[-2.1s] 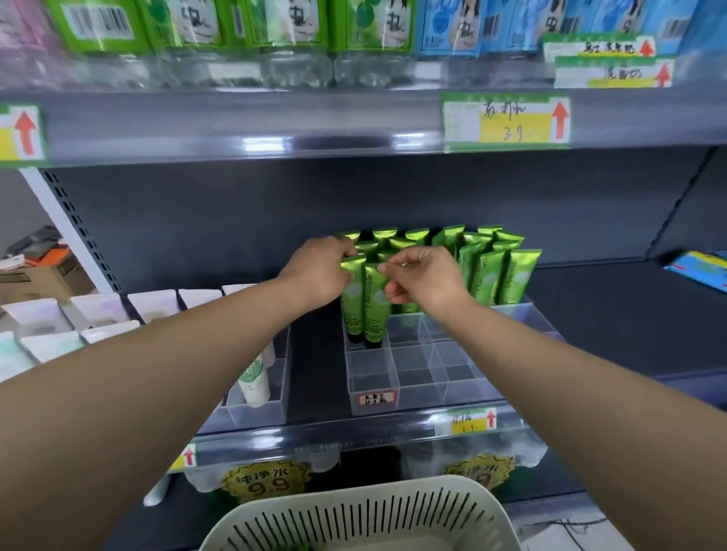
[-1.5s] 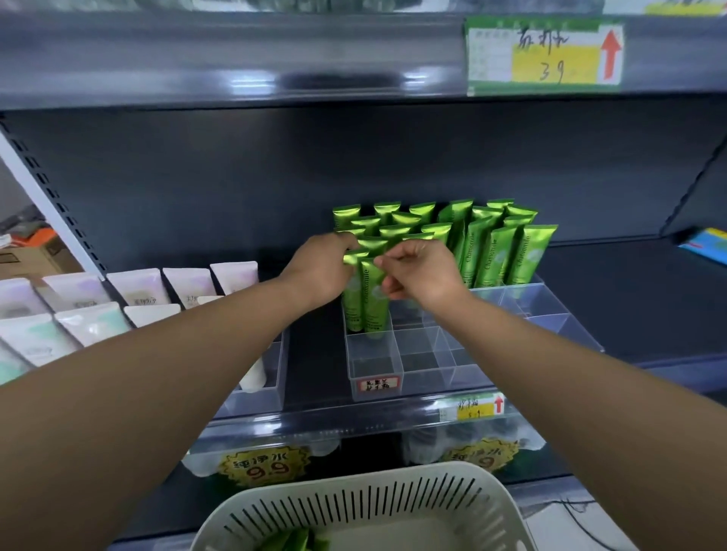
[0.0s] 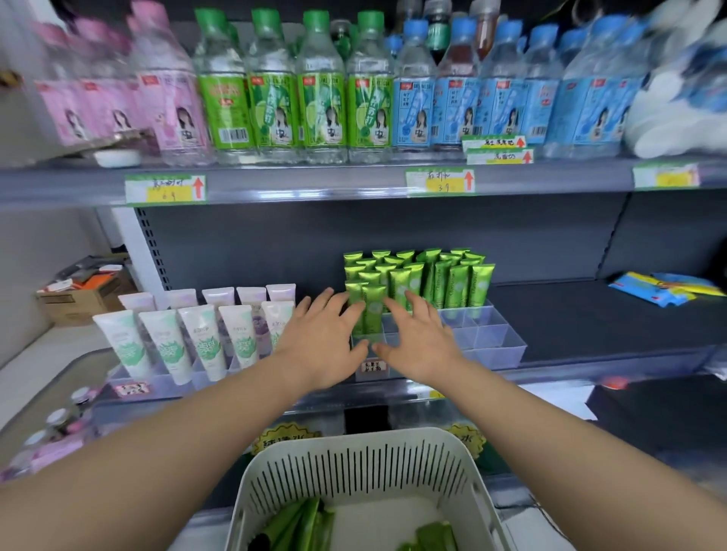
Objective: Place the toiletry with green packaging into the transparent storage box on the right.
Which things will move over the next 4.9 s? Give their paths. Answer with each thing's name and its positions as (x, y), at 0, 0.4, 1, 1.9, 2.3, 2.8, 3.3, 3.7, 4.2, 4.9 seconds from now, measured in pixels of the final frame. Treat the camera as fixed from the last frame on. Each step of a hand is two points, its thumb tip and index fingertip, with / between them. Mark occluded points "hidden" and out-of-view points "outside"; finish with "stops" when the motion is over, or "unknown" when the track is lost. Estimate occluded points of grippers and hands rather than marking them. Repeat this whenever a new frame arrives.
green tube with black cap: hidden hidden hidden hidden outside outside outside outside outside (376, 483)
green tube with black cap: hidden outside outside outside outside outside outside outside outside (430, 493)
left hand: (367, 335)/(363, 294) (358, 406)/(351, 348) (343, 508)/(340, 461) (317, 526)/(318, 513) (305, 512)/(317, 498) (308, 516)/(321, 496) (320, 502)/(324, 500) (322, 501)/(323, 505) (317, 503)/(325, 510) (365, 422)/(382, 425)
right hand: (371, 341)/(385, 292) (376, 405)/(384, 341) (392, 509)/(392, 451) (408, 549)/(410, 518) (404, 549)/(410, 539) (410, 550)/(408, 547) (411, 550)/(410, 546) (405, 537)/(398, 537) (401, 507)/(398, 507) (427, 435)/(423, 434)

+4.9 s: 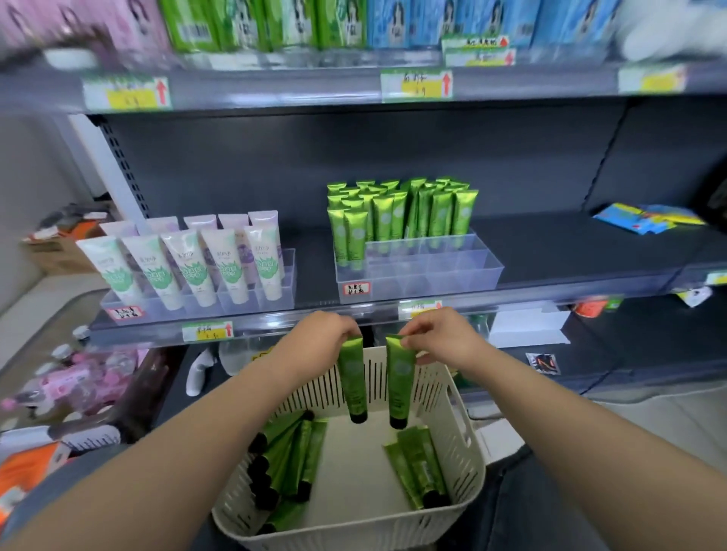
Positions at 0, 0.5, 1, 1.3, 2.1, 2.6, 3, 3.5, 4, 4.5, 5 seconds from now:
green tube with black cap: (353, 378) (377, 284) (383, 220) (379, 213) (372, 241) stops
green tube with black cap: (400, 381) (409, 288) (404, 232) (397, 215) (387, 238) stops
left hand: (345, 331)/(361, 335) (350, 241)/(380, 234) (363, 180)/(388, 175) (365, 179)/(387, 173) (365, 202)/(379, 198) (369, 203)/(374, 196) (375, 215)/(375, 182) (373, 253)/(366, 204) (343, 328)/(332, 275) (330, 398)/(323, 348) (333, 444)/(328, 405)
right hand: (402, 340)/(398, 339) (413, 251)/(409, 250) (409, 198)/(405, 197) (404, 183)/(399, 182) (391, 211)/(385, 210) (394, 210)/(395, 194) (385, 216)/(392, 184) (378, 257)/(389, 211) (368, 335)/(379, 279) (370, 396)/(379, 345) (381, 441)/(389, 400)

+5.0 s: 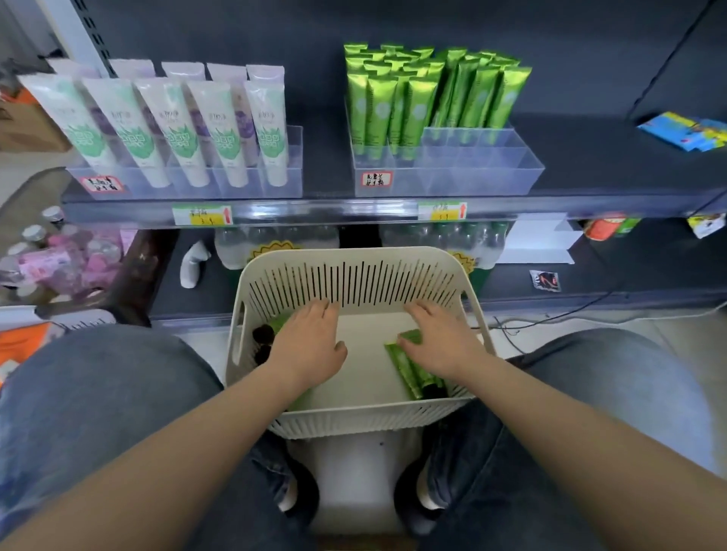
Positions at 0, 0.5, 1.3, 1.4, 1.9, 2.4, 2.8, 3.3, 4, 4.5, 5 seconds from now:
green tube with black cap: (318, 347) (318, 347) (318, 347) (318, 347) (314, 353) (319, 362) (333, 352) (359, 323) (451, 223) (490, 125) (479, 66)
green tube with black cap: (404, 371) (404, 371) (404, 371) (404, 371) (406, 373) (406, 374) (394, 358) (409, 329) (480, 235) (513, 148) (505, 87)
left hand: (346, 337)/(340, 300) (338, 351)/(331, 329) (327, 327)/(338, 312) (325, 324)/(336, 315) (317, 326)/(325, 327) (323, 332)/(328, 340) (340, 325)/(347, 331) (359, 294)/(370, 294) (437, 179)/(450, 183) (473, 81)/(487, 91) (472, 22)/(485, 26)
right hand: (396, 337)/(404, 299) (394, 356)/(397, 329) (398, 351)/(388, 340) (400, 350)/(390, 339) (402, 351)/(392, 343) (395, 340)/(390, 341) (393, 325)/(386, 329) (413, 293)/(406, 295) (491, 187)/(477, 191) (528, 99)/(514, 103) (526, 44)/(514, 47)

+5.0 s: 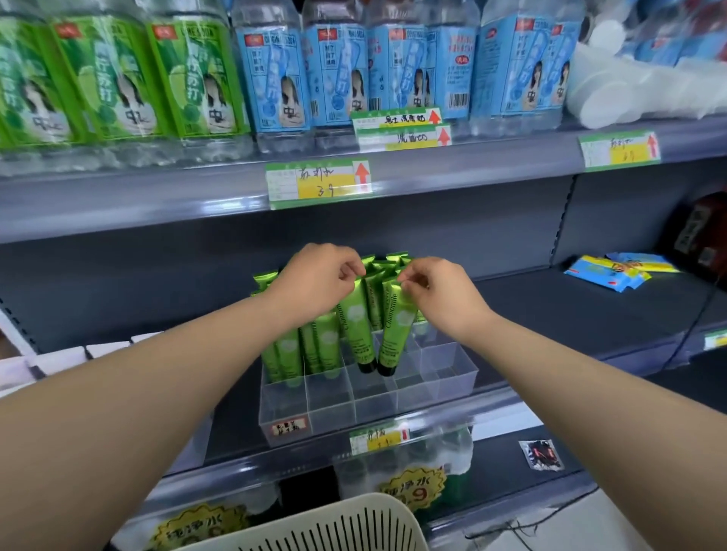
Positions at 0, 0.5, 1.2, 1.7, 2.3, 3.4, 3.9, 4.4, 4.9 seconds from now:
green tube with black cap: (357, 325) (349, 316) (350, 333) (345, 338) stops
green tube with black cap: (396, 327) (377, 315) (371, 335) stops
left hand: (347, 274)/(363, 273) (342, 275)/(360, 273) (351, 292)/(361, 293) (338, 307)/(350, 279) (312, 350)/(314, 285) outside outside outside outside
right hand: (408, 281)/(397, 285) (387, 272)/(377, 272) (375, 300)/(362, 298) (363, 308)/(363, 280) (328, 343)/(345, 282) outside/(303, 523) outside outside outside

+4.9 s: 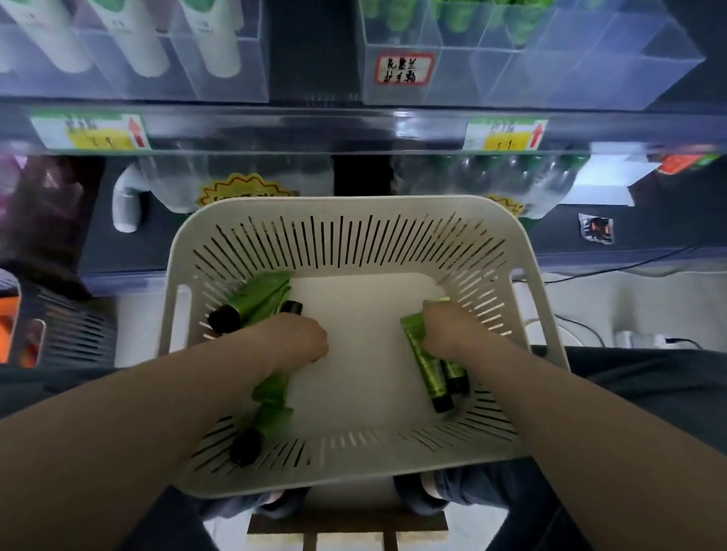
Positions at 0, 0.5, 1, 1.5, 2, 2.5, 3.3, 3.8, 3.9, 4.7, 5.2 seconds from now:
green tube with black cap: (274, 384) (275, 384) (287, 379) (345, 348) (357, 308) (509, 236) outside outside outside outside outside
green tube with black cap: (427, 364) (433, 380) (436, 367) (423, 334) (422, 312) (541, 246) outside outside outside outside outside
left hand: (298, 348)/(312, 348) (291, 353)/(304, 353) (289, 353)/(307, 353) (328, 328)/(346, 329) (355, 284)/(350, 282) (467, 198)/(462, 196) outside outside outside outside outside
right hand: (431, 334)/(430, 329) (419, 327)/(415, 325) (425, 328)/(423, 322) (429, 313)/(425, 312) (431, 278)/(423, 271) (554, 198)/(558, 195) outside outside outside outside outside

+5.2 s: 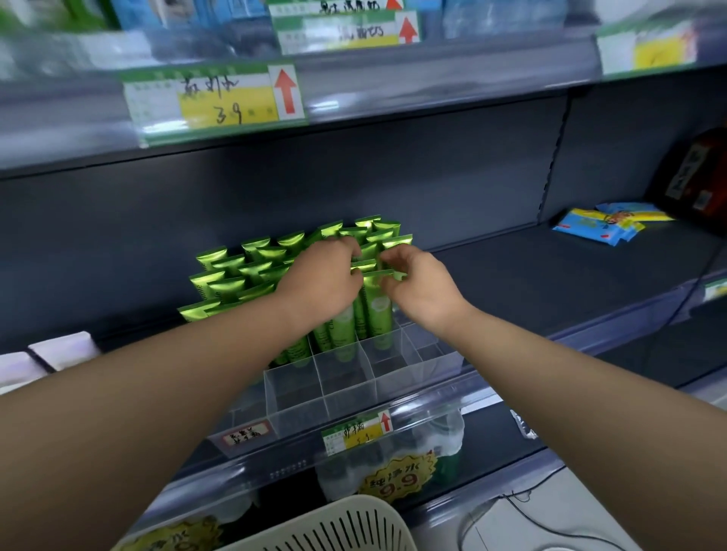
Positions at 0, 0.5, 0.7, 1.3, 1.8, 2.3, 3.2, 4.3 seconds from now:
green tube with black cap: (379, 307) (362, 326) stops
left hand: (355, 267)/(358, 248) (328, 313)/(332, 248) (308, 354)/(303, 268) outside/(121, 476) outside outside outside outside
right hand: (380, 275)/(378, 256) (342, 311)/(352, 244) (317, 347)/(333, 263) outside/(205, 456) outside outside outside outside

